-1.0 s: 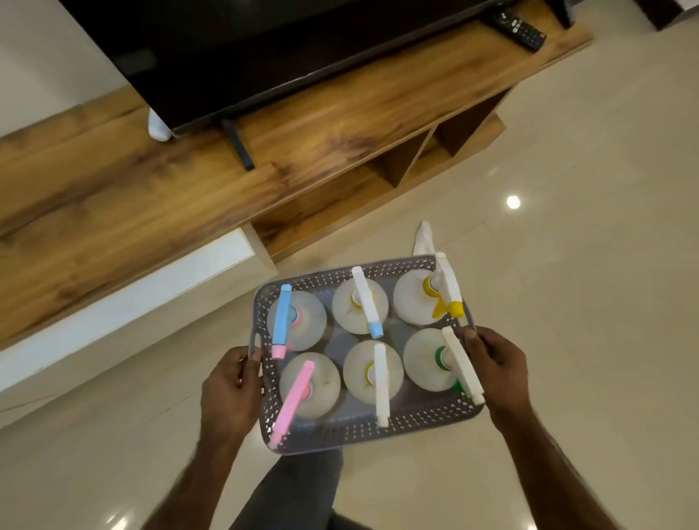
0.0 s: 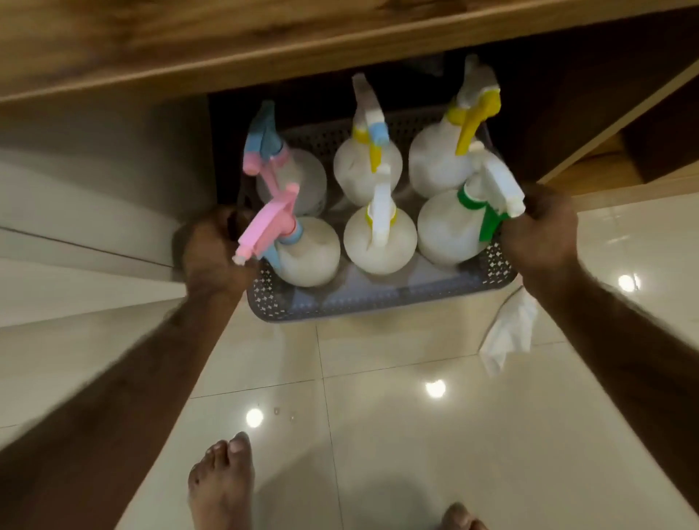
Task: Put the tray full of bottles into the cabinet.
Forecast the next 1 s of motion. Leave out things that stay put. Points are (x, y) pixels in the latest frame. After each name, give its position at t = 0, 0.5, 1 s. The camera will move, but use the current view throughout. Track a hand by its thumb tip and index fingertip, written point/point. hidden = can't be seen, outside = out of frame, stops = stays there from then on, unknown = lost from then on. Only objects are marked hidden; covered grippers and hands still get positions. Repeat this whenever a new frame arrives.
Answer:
gray plastic tray of spray bottles: (377, 219) (370, 163) (366, 146)
right hand: (503, 202)/(498, 215) (470, 121)/(466, 136) (474, 126)/(475, 124)

